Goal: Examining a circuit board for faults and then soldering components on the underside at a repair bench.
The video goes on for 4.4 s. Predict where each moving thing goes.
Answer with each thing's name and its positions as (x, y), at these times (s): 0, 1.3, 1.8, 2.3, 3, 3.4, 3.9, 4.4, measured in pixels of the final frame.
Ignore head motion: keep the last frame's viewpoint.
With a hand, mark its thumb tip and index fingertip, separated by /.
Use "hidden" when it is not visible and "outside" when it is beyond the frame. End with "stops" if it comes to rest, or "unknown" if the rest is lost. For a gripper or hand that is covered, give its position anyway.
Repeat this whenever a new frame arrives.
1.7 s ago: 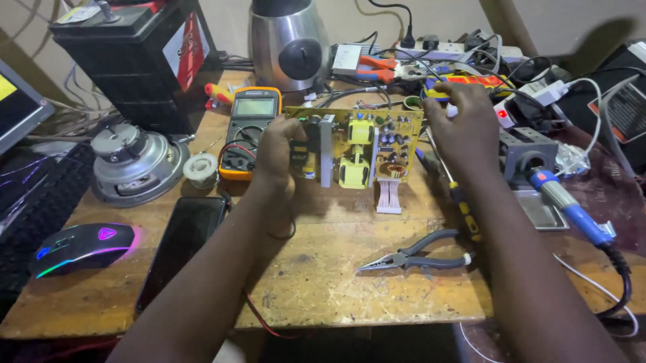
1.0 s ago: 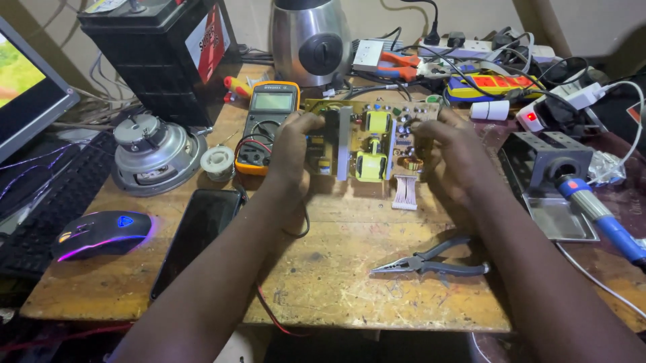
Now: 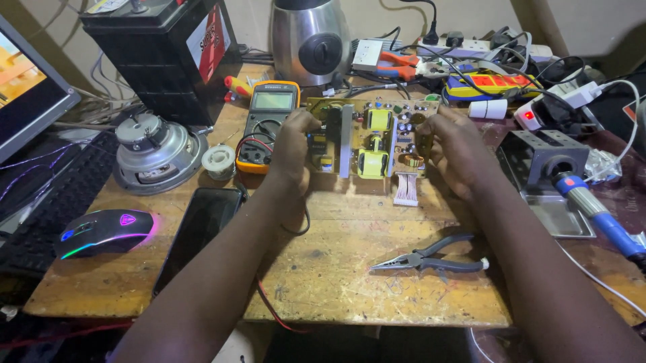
power supply circuit board: (369, 138) (385, 138) (383, 139) (377, 139) stops
left hand: (322, 119)/(325, 111) (325, 129)/(327, 113) (332, 108)/(333, 109) (334, 110)/(334, 112) (330, 113)/(329, 117) (346, 130)/(341, 122) (331, 114)/(328, 113) (336, 110)/(334, 112)
right hand: (421, 139)/(418, 122) (426, 132)/(431, 116) (419, 132)/(424, 115) (421, 136)/(425, 119) (426, 118)/(426, 90) (420, 119)/(417, 96) (422, 121)/(419, 97) (422, 125)/(413, 106)

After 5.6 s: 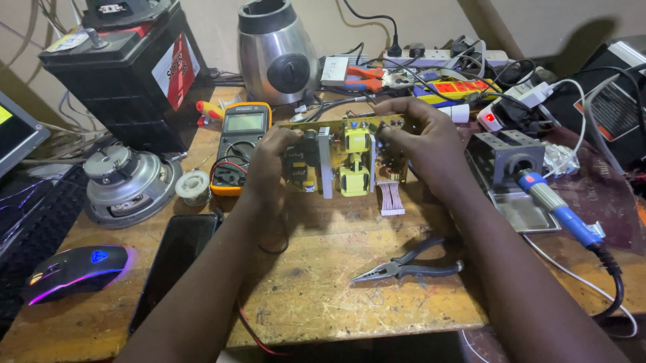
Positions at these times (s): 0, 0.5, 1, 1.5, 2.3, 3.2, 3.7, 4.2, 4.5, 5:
right hand: (380, 137)/(376, 109) (380, 131)/(375, 110) (375, 131)/(376, 111) (396, 113)/(382, 98) (406, 131)/(396, 110) (399, 137)/(390, 108) (401, 139)/(391, 110) (398, 136)/(390, 107) stops

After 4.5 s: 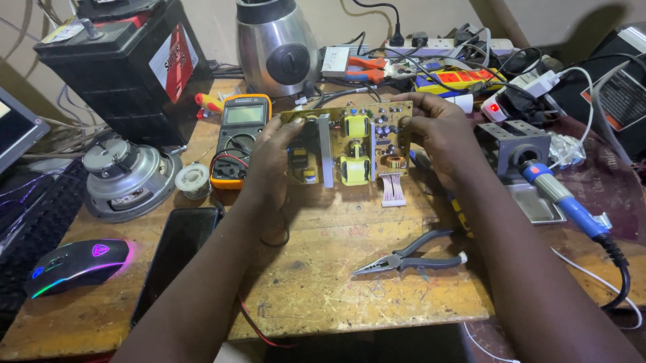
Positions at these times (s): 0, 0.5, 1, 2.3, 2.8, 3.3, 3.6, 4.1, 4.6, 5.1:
power supply circuit board: (346, 144) (346, 145) (347, 145) (351, 135) (360, 130) (351, 118) (343, 127) (345, 129) stops
left hand: (301, 120)/(299, 115) (301, 121)/(303, 117) (302, 122)/(301, 116) (280, 105)/(304, 117) (300, 117)/(311, 134) (300, 138)/(272, 99) (295, 141)/(286, 104) (293, 136)/(285, 98) stops
right hand: (401, 126)/(394, 97) (400, 125)/(392, 97) (399, 124)/(390, 97) (387, 126)/(397, 99) (395, 116)/(404, 95) (396, 115)/(401, 76) (398, 122)/(396, 86) (391, 131)/(402, 91) stops

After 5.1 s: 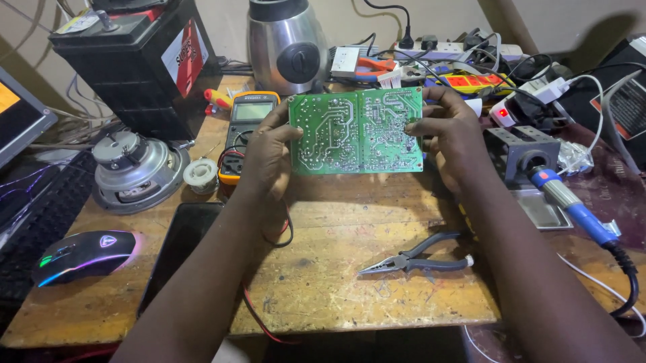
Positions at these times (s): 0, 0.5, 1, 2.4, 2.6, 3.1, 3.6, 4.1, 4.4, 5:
power supply circuit board: (356, 132) (357, 133) (357, 134) (363, 123) (364, 123) (362, 114) (318, 84) (318, 89) (334, 105) (367, 123)
left hand: (303, 135)/(297, 96) (302, 137)/(297, 98) (303, 136)/(296, 98) (325, 157)/(299, 91) (328, 166)/(318, 115) (322, 159)/(317, 94) (305, 122)/(290, 92) (297, 140)/(288, 117) (297, 144)/(298, 122) (308, 121)/(300, 92)
right hand: (403, 132)/(411, 92) (404, 133)/(409, 99) (405, 135)/(409, 102) (410, 123)/(421, 83) (418, 117)/(430, 82) (428, 92)/(412, 98) (389, 153)/(379, 137) (368, 136)/(362, 134) (421, 97)/(403, 105) (427, 121)/(427, 90)

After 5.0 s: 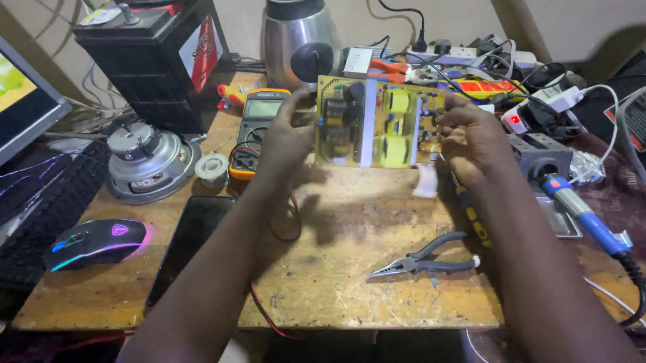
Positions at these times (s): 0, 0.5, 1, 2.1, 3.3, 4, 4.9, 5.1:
power supply circuit board: (380, 124) (374, 144) (373, 153) stops
left hand: (321, 120)/(315, 90) (341, 120)/(328, 109) (356, 144)/(336, 112) (346, 142)/(332, 118) (347, 144)/(335, 117) (344, 140)/(332, 118) (344, 145)/(334, 118) (348, 149)/(338, 118)
right hand: (440, 124)/(441, 93) (426, 116)/(431, 94) (418, 126)/(412, 105) (412, 134)/(406, 107) (412, 136)/(406, 107) (381, 142)/(364, 128) (413, 114)/(399, 102) (398, 118)/(391, 108)

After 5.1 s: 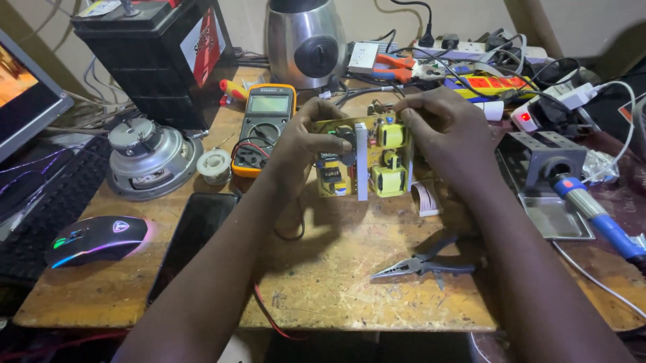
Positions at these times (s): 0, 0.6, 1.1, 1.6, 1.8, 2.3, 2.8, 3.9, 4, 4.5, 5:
power supply circuit board: (376, 154) (377, 155) (377, 153) (377, 153) (375, 153) (370, 153) (370, 153) (374, 154) (374, 155) (377, 152) (397, 107)
left hand: (352, 149)/(343, 117) (355, 154)/(347, 118) (352, 149)/(345, 116) (351, 145)/(347, 115) (350, 145)/(345, 115) (346, 141)/(337, 110) (346, 140)/(338, 111) (334, 153)/(337, 110) (334, 152)/(336, 111) (336, 156)/(334, 103) (361, 133)/(353, 118)
right hand: (404, 116)/(397, 106) (409, 121)/(398, 111) (411, 117)/(399, 105) (412, 116)/(400, 105) (407, 121)/(397, 107) (414, 127)/(398, 108) (415, 128)/(398, 111) (436, 110)/(424, 96) (431, 110)/(416, 101) (428, 108)/(421, 96) (470, 86)/(464, 76)

